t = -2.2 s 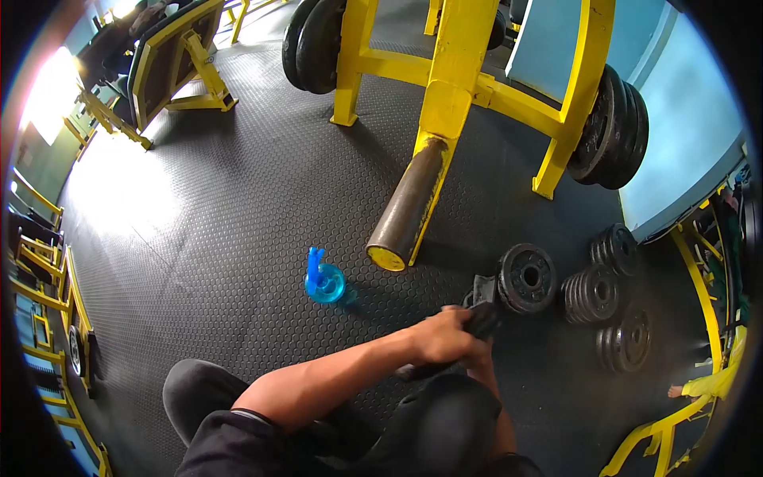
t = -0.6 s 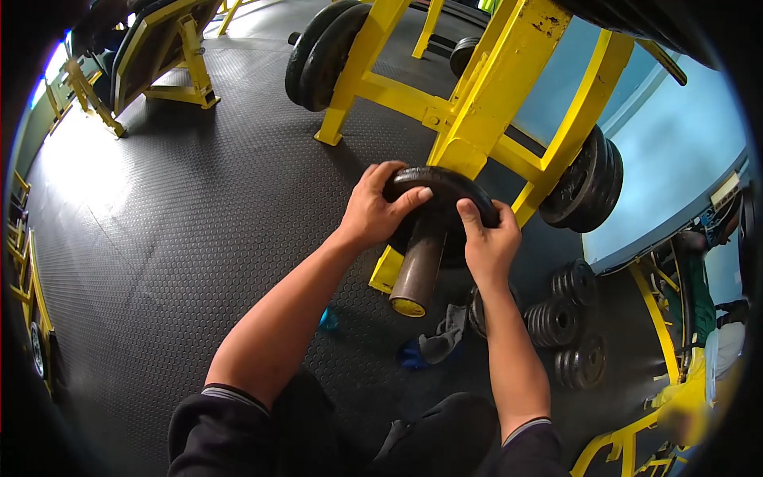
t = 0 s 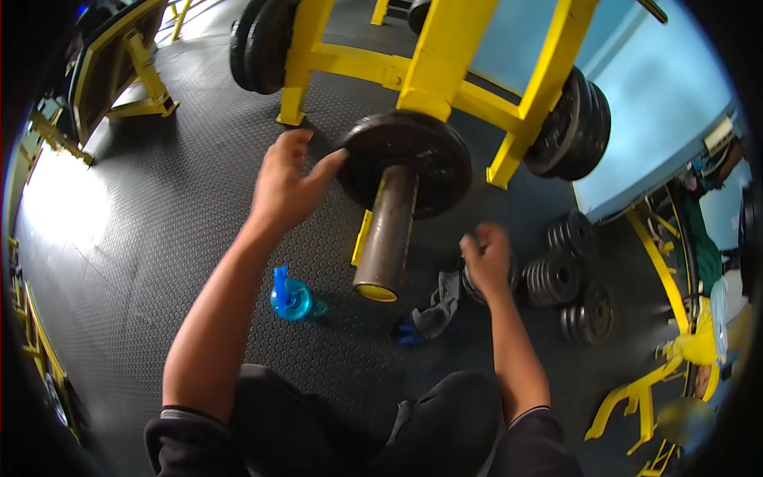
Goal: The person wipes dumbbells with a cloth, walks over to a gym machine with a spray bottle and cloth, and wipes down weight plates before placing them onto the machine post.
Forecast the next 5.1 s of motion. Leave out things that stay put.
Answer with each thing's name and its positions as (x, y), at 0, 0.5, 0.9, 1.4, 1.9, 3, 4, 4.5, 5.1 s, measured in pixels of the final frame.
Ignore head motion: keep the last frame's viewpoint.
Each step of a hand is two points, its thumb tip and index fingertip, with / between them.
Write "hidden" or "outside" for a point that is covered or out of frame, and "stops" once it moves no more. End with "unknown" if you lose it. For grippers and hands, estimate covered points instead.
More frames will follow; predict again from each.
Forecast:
blue spray bottle: (288, 297) (288, 297) (288, 297) (288, 297) (288, 297) (310, 343) (292, 293) stops
gray and blue cloth: (432, 315) (432, 315) (432, 315) (432, 315) (432, 315) (396, 372) (397, 309) (393, 290) (407, 315)
black weight plate: (489, 275) (489, 275) (490, 267) (416, 318) (393, 323) (372, 318) stops
left hand: (344, 167)/(306, 144) (366, 346)/(350, 312) (358, 351)/(344, 312) (373, 350)/(354, 310) (374, 346)/(352, 326) (333, 339)/(347, 308) (304, 292)/(284, 255) (288, 311)/(264, 246) (258, 348)/(250, 280)
right hand: (462, 244)/(476, 230) (451, 323)/(463, 313) (463, 287)/(485, 259) (429, 324)/(428, 300) (398, 322)/(398, 303) (406, 378)/(414, 361) (392, 339)/(391, 327) (376, 316)/(375, 303) (402, 321)/(405, 314)

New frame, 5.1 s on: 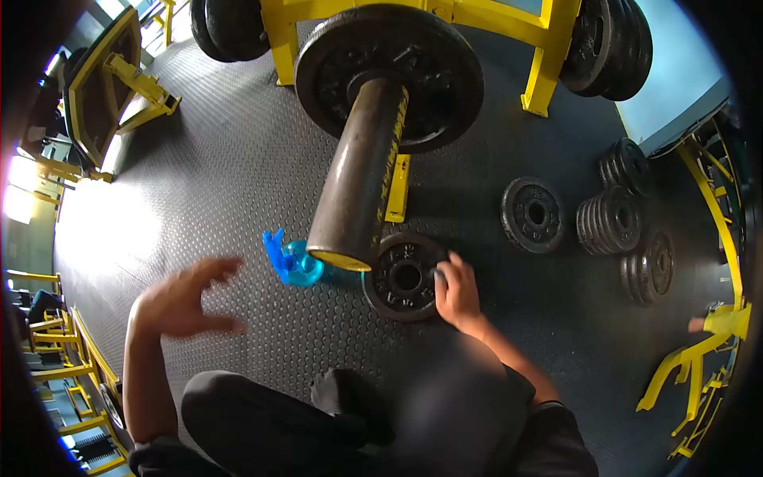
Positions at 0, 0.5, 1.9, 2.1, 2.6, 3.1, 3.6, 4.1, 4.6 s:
gray and blue cloth: (442, 272) (372, 299) (448, 303) (413, 307) (382, 261) (409, 306) (386, 273) (411, 277) (460, 294)
black weight plate: (407, 277) (407, 277) (386, 292) (374, 283) (366, 286) (383, 279) (375, 282) (383, 285) (396, 275)
left hand: (242, 332)/(234, 257) (304, 390)/(310, 325) (405, 281)/(402, 271) (375, 233)/(395, 257) (364, 228)/(389, 246) (382, 229)/(394, 240) (352, 218)/(390, 238) (396, 243)/(402, 260) (420, 257)/(396, 238)
right hand: (436, 281)/(438, 272) (372, 331)/(373, 324) (442, 328)/(451, 303) (408, 345)/(407, 310) (378, 283)/(381, 251) (400, 313)/(405, 295) (399, 269)/(396, 245) (416, 268)/(415, 261) (483, 287)/(458, 284)

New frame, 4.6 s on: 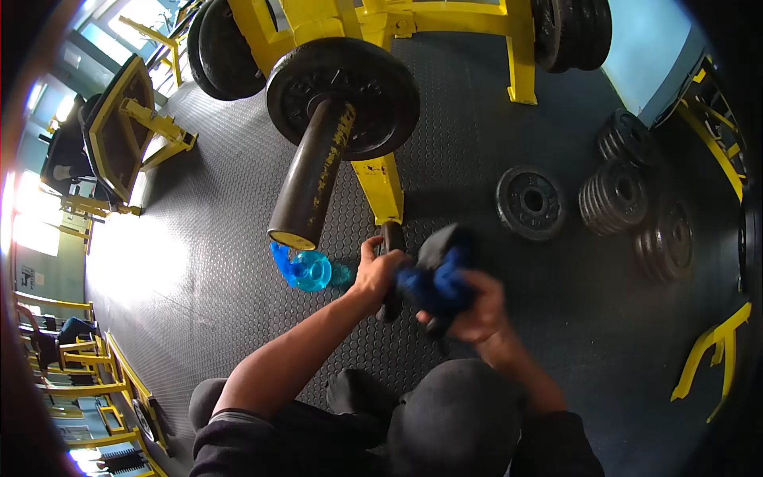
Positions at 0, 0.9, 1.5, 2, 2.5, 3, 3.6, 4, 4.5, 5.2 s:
blue spray bottle: (306, 270) (306, 270) (306, 270) (306, 270) (306, 270) (306, 270) (306, 270) (306, 270) (304, 266) (352, 323)
gray and blue cloth: (439, 280) (455, 291) (455, 291) (455, 291) (455, 291) (455, 291) (455, 291) (409, 337) (514, 298) (503, 334)
black weight plate: (391, 272) (333, 317) (276, 224) (306, 134) (321, 113) (335, 115) stops
black weight plate: (532, 203) (532, 203) (532, 203) (532, 203) (532, 203) (532, 203) (484, 244) (446, 275) stops
left hand: (404, 251)/(387, 237) (279, 385)/(284, 285) (239, 233)/(238, 197) (287, 140)/(261, 106) (296, 120)/(261, 90) (361, 257)/(354, 226) (380, 291)/(372, 251) (291, 294)/(286, 291) (320, 281)/(290, 245) (374, 324)/(399, 306)
right hand: (458, 271)/(434, 270) (395, 285)/(382, 232) (269, 216)/(300, 178) (300, 127)/(341, 91) (325, 96)/(351, 48) (496, 221)/(519, 198) (460, 280)/(468, 247) (419, 351)/(414, 324) (528, 305)/(526, 291) (505, 343)/(509, 340)

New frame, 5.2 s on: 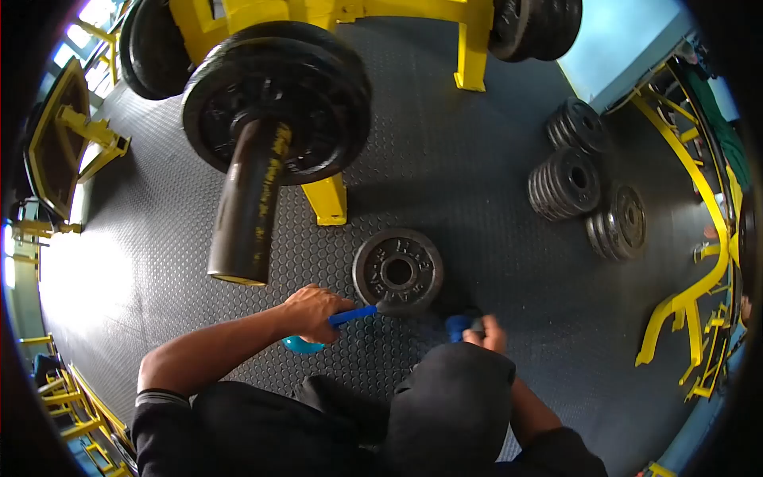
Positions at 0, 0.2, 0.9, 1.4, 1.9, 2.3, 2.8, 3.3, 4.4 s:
blue spray bottle: (310, 337) (343, 332) (297, 277) (270, 257) stops
gray and blue cloth: (464, 327) (497, 330) (379, 290) (398, 244) (418, 236) (421, 300) (474, 329) (436, 291) (393, 336)
left hand: (331, 333)/(354, 310) (364, 328)/(377, 306) (305, 281)/(293, 239) (263, 270)/(247, 239) (244, 332)/(226, 320) (364, 310)/(346, 289) (411, 328)/(420, 273) (406, 248)/(413, 244) (371, 248)/(377, 247)
right hand: (466, 335)/(470, 332) (499, 331)/(504, 332) (373, 315)/(371, 299) (370, 279)/(375, 260) (378, 262)/(383, 237) (417, 335)/(405, 313) (486, 316)/(475, 311) (400, 307)/(412, 269) (402, 321)/(412, 300)

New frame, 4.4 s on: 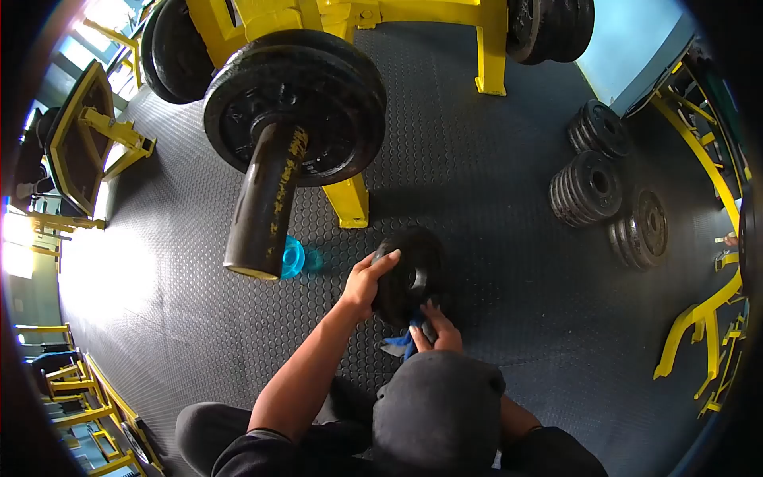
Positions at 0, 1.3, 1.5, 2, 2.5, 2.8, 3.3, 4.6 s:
blue spray bottle: (291, 258) (294, 256) (318, 283) (361, 356) (327, 290) (285, 267) (273, 277) (272, 274)
gray and blue cloth: (408, 339) (463, 345) (470, 351) (495, 310) (414, 279) (412, 265) (429, 305) (476, 327)
black weight plate: (408, 277) (396, 289) stops
left hand: (389, 250)/(397, 250) (292, 247)/(262, 228) (319, 269)/(307, 237) (388, 340)/(388, 315) (334, 288)/(318, 244) (288, 268)/(269, 233) (266, 276)/(252, 245) (408, 343)/(411, 286)
right hand: (419, 325)/(430, 304) (459, 346)/(461, 340) (486, 349)/(482, 345) (517, 289)/(512, 286) (378, 315)/(370, 289) (409, 282)/(405, 257) (426, 310)/(426, 293) (471, 330)/(477, 316)

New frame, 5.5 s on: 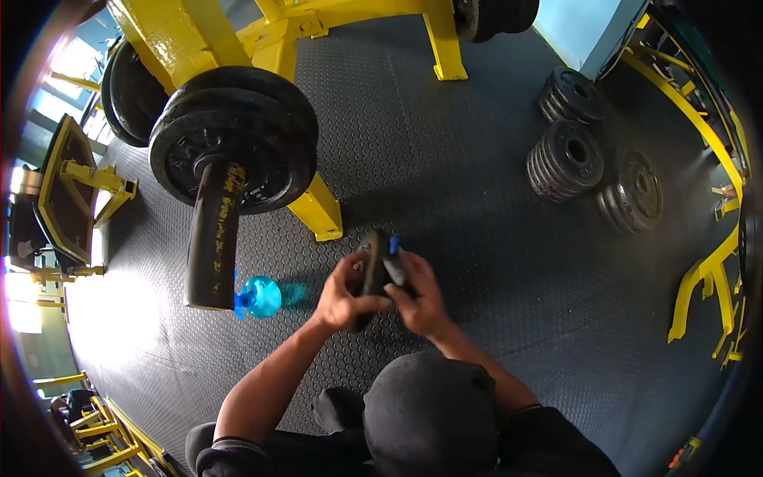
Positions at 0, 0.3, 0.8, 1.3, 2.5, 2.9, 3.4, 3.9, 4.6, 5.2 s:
gray and blue cloth: (396, 265) (364, 288) (400, 340) stops
black weight plate: (372, 277) (333, 265) (361, 324) (299, 390) (207, 237) (218, 183) (224, 177) stops
pair of small black weight plates: (575, 154) (575, 154) (575, 154) (575, 154) (575, 154) (575, 154) (575, 154) (571, 155) (463, 231) (378, 243)
left hand: (381, 305)/(362, 256) (322, 253)/(330, 248) (383, 317)/(373, 289) outside/(171, 421) (131, 256)/(126, 206) (140, 194)/(131, 165) (92, 260)/(55, 199) (271, 311)/(260, 265) (274, 294)/(261, 249) (275, 293)/(260, 248)
right hand: (397, 270)/(399, 253) (356, 274)/(356, 267) (427, 293)/(403, 300) (396, 300)/(332, 248) (178, 244)/(209, 187) (211, 175)/(221, 99) (431, 156)/(464, 111) (540, 166)/(565, 130) (451, 267)/(461, 211) (366, 298)/(345, 259)

